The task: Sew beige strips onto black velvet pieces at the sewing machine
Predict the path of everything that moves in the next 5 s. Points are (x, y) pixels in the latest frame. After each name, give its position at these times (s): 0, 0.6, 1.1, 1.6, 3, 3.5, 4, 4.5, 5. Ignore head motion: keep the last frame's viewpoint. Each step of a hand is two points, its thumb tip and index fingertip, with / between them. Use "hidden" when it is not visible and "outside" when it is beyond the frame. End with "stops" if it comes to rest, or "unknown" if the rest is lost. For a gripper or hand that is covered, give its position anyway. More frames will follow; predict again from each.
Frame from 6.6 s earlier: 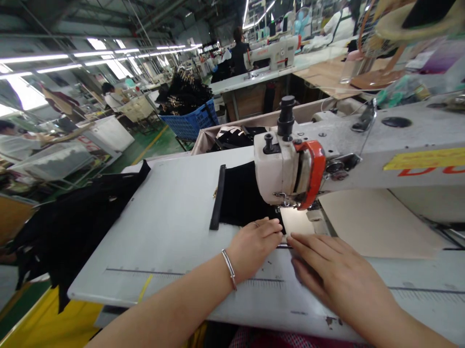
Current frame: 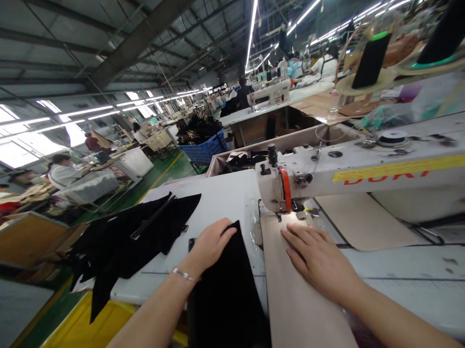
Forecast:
black velvet piece with zipper: (227, 290) (269, 286) (268, 286) (270, 283) (260, 255) (258, 235) (254, 213) (252, 208) (250, 197)
beige fabric panel: (302, 290) (315, 295) (316, 292) (316, 288) hidden (302, 244) (297, 229) (297, 227) (293, 219)
left hand: (230, 228)/(231, 231) (277, 229)/(277, 228) (273, 221)/(275, 222) (280, 243)/(285, 233) (293, 302)/(301, 279) (286, 288)/(298, 283) (280, 256)/(288, 252) (280, 251)/(288, 244) (278, 231)/(283, 228)

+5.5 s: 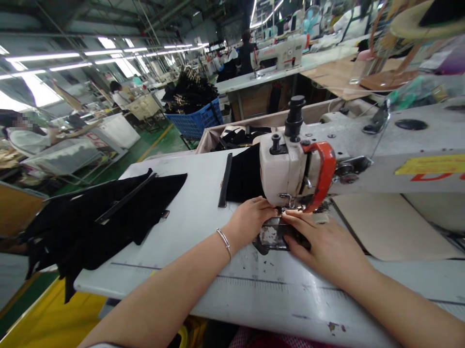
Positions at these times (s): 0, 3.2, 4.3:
black velvet piece with zipper: (120, 211) (108, 214) (258, 321)
beige fabric panel: (389, 227) (294, 269) (333, 338)
left hand: (275, 218)/(281, 215) (175, 202)/(172, 198) (270, 227)/(272, 221)
right hand: (290, 237)/(285, 217) (295, 277)/(288, 246) (292, 245)/(283, 223)

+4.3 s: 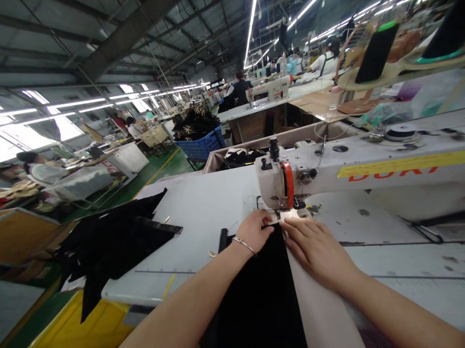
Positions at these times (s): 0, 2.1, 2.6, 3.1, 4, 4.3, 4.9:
black velvet piece with zipper: (263, 288) (261, 280) (263, 270) (256, 238) (249, 205) (247, 194) (246, 192)
beige fabric panel: (320, 300) hidden hidden (302, 246) (294, 222) (290, 216) (289, 216)
left hand: (272, 230)/(273, 225) outside (284, 265)/(292, 244) (292, 298)/(300, 290) (280, 241)/(285, 240) (278, 228)/(281, 227) (275, 222)/(280, 222)

